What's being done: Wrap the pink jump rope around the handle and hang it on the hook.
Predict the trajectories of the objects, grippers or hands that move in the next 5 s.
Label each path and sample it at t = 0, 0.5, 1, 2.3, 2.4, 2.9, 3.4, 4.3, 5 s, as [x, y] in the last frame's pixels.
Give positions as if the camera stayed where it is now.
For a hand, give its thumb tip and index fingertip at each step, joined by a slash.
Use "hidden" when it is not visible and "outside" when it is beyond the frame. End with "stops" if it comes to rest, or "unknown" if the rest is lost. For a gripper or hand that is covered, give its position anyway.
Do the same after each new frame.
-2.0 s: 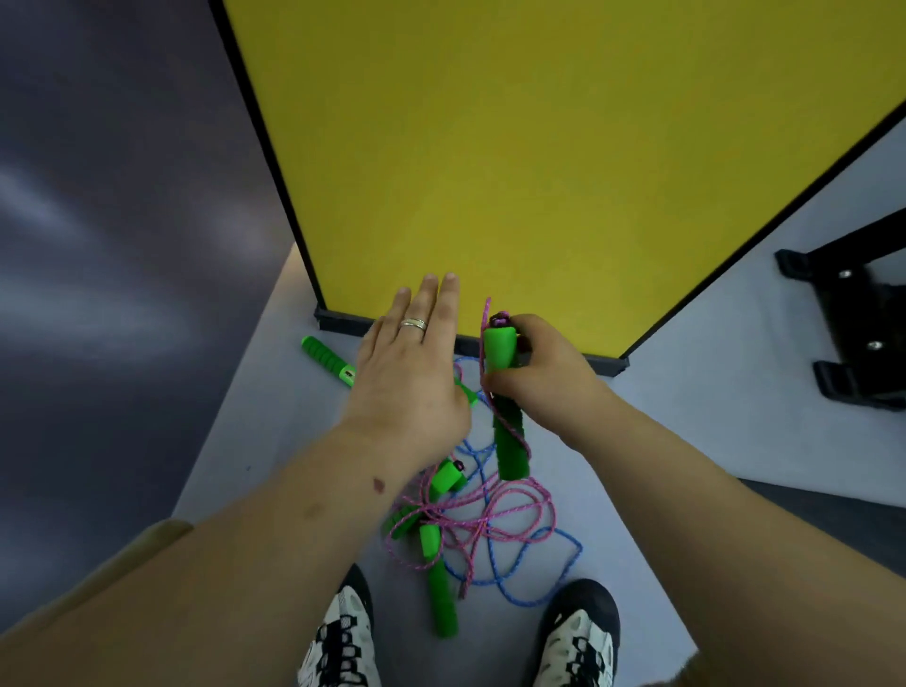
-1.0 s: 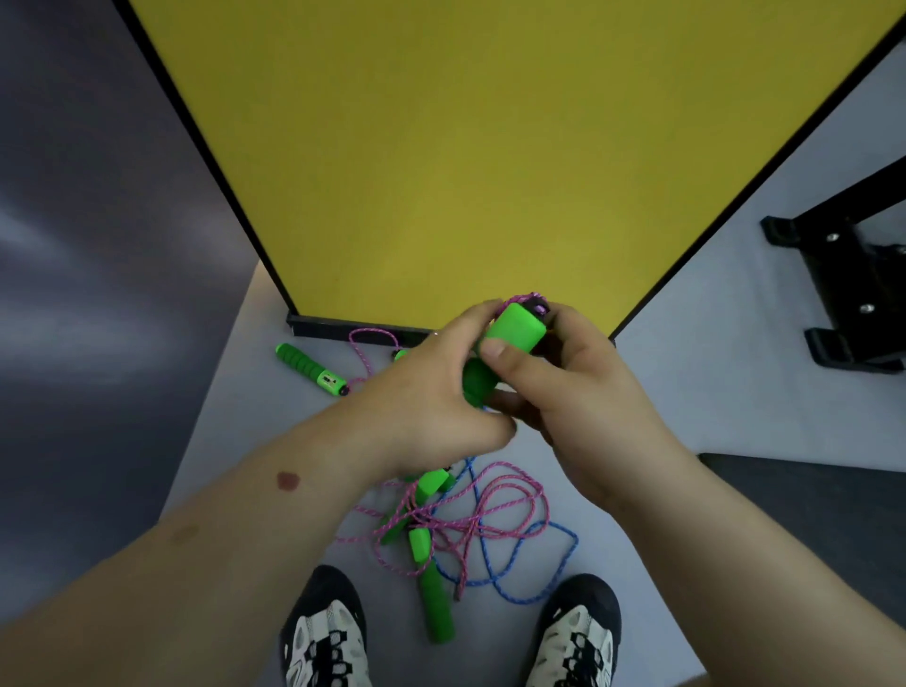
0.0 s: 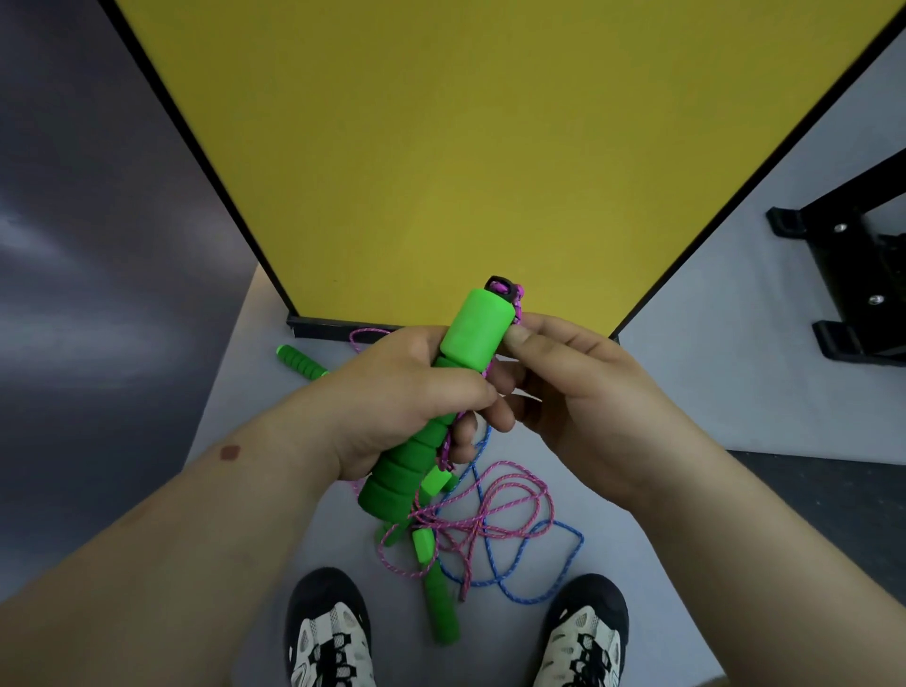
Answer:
left hand: [496, 398]/[505, 387] [505, 392]/[508, 388] [503, 396]/[503, 397] [492, 388]/[501, 387] [490, 386]/[500, 387] [493, 382]/[501, 387] stops
right hand: [511, 335]/[482, 345] [542, 310]/[525, 319] [569, 293]/[559, 286] [570, 299]/[564, 287] [553, 308]/[542, 298] [549, 316]/[545, 301] [525, 329]/[514, 327] [567, 296]/[561, 295] [565, 298]/[558, 299]

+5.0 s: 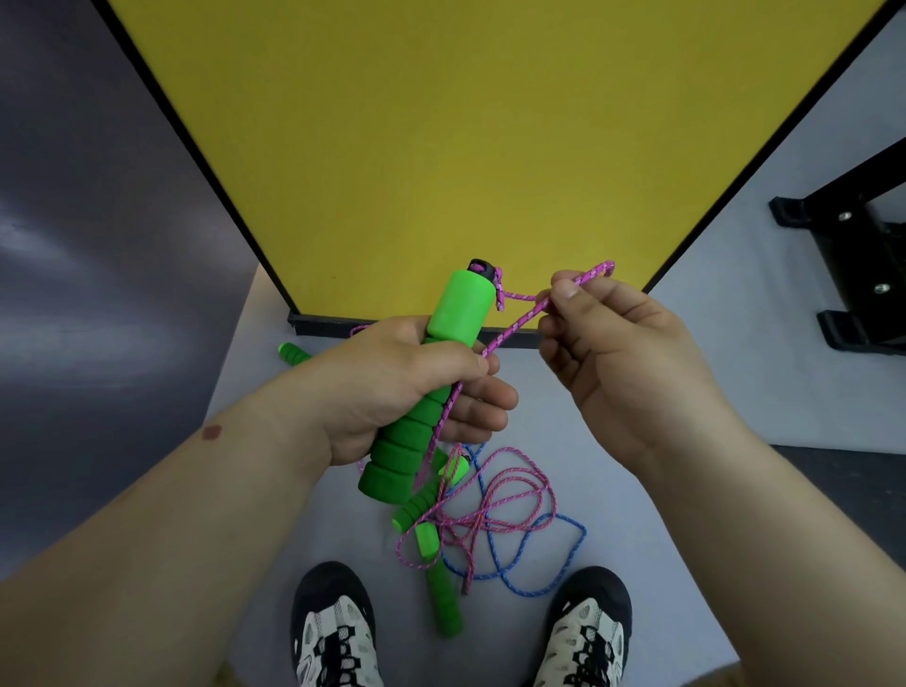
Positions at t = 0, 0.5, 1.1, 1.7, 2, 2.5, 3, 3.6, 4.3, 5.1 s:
right hand: [557, 288]/[550, 289] [552, 292]/[545, 292] [539, 301]/[532, 297] [536, 300]/[527, 300] [523, 312]/[515, 314] [553, 287]/[548, 288] [551, 290]/[545, 291] [548, 293]/[541, 290] [551, 292]/[547, 290] [529, 305]/[531, 312]

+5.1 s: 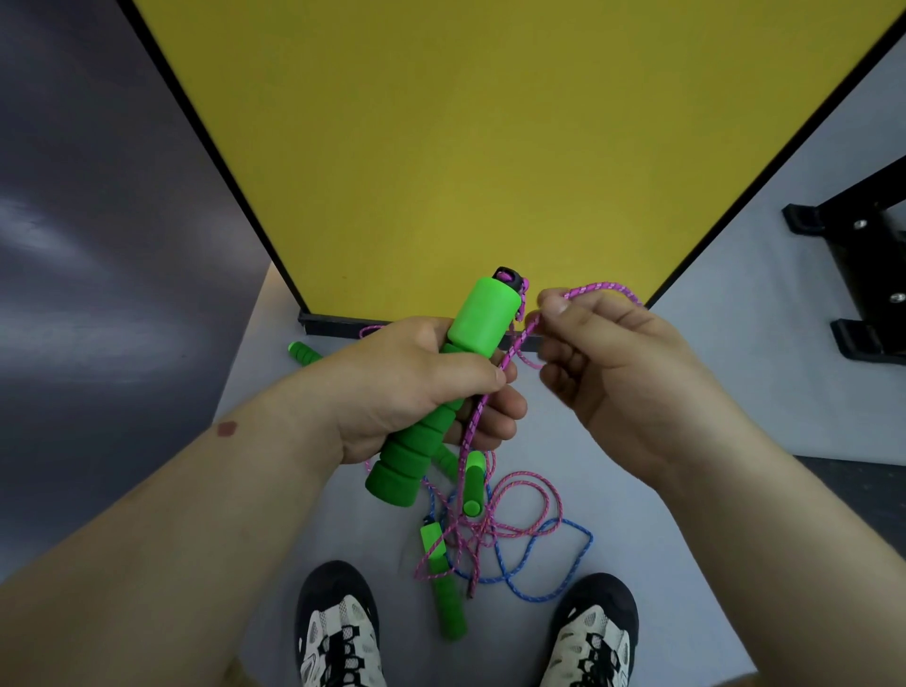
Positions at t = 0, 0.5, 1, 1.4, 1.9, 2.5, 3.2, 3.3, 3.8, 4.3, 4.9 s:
right hand: [544, 307]/[545, 313] [570, 293]/[565, 294] [556, 301]/[551, 302] [519, 330]/[522, 338] [516, 337]/[523, 341] [514, 343]/[529, 347] [545, 309]/[544, 306] [562, 299]/[560, 295] [557, 302]/[555, 301] [546, 309]/[545, 305] [553, 304]/[551, 303]

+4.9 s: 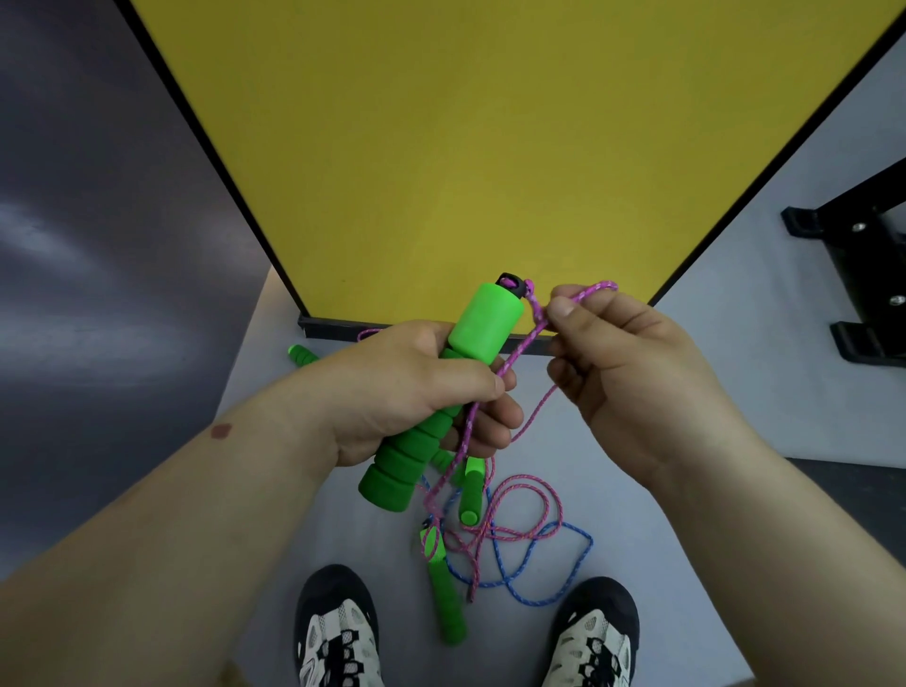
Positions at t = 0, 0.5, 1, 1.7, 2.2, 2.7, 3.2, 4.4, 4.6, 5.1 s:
right hand: [551, 307]/[549, 306] [536, 315]/[536, 315] [525, 327]/[521, 328] [553, 305]/[548, 300] [547, 309]/[547, 305] [534, 316]/[530, 320] [530, 319]/[527, 326] [537, 314]/[544, 315] [570, 292]/[572, 293] [576, 288]/[576, 294]

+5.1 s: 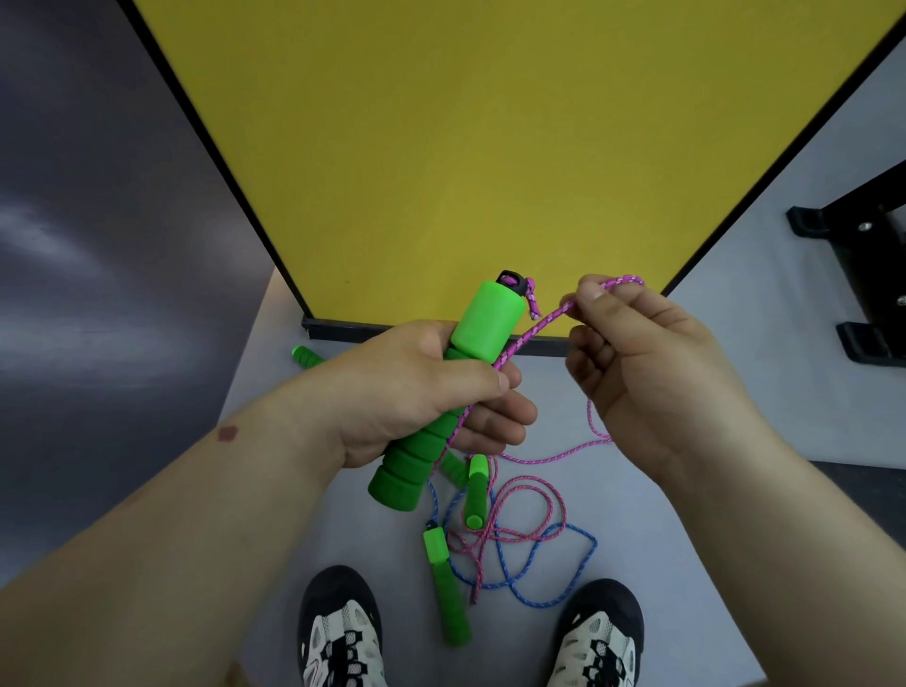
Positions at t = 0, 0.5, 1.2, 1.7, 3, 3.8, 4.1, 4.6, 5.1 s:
right hand: [579, 288]/[579, 294] [568, 293]/[569, 299] [564, 296]/[564, 301] [573, 291]/[573, 296] [528, 327]/[520, 329] [556, 305]/[559, 300] [534, 318]/[528, 318] [549, 307]/[545, 305] [570, 292]/[569, 295]

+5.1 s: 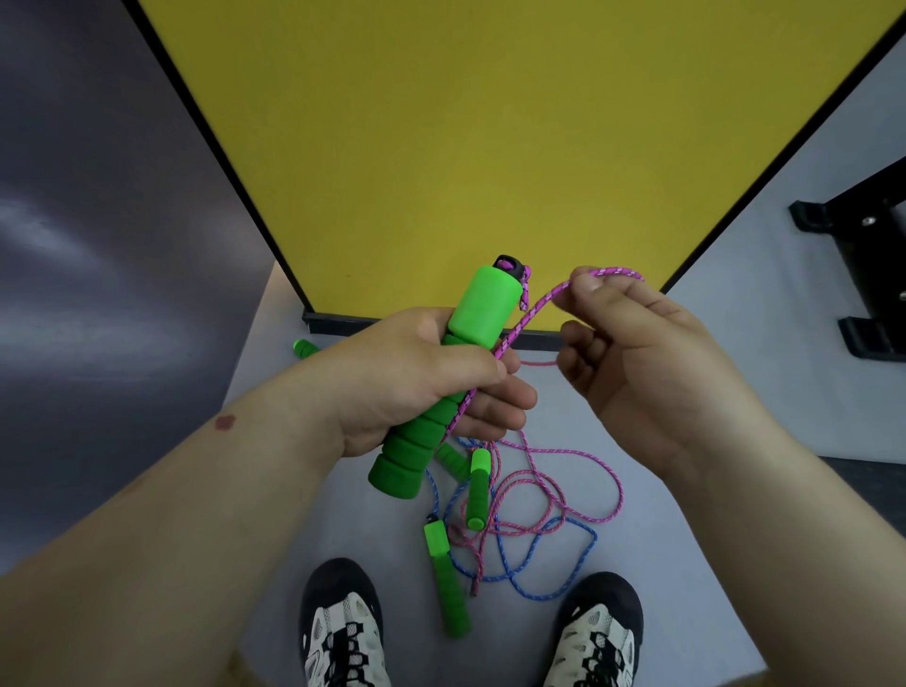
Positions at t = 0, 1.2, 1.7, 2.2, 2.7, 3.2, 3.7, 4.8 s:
right hand: [573, 284]/[572, 287] [575, 281]/[572, 286] [574, 285]/[574, 284] [550, 301]/[553, 296] [539, 307]/[539, 307] [533, 314]/[534, 316] [527, 324]/[532, 324] [564, 292]/[563, 293]

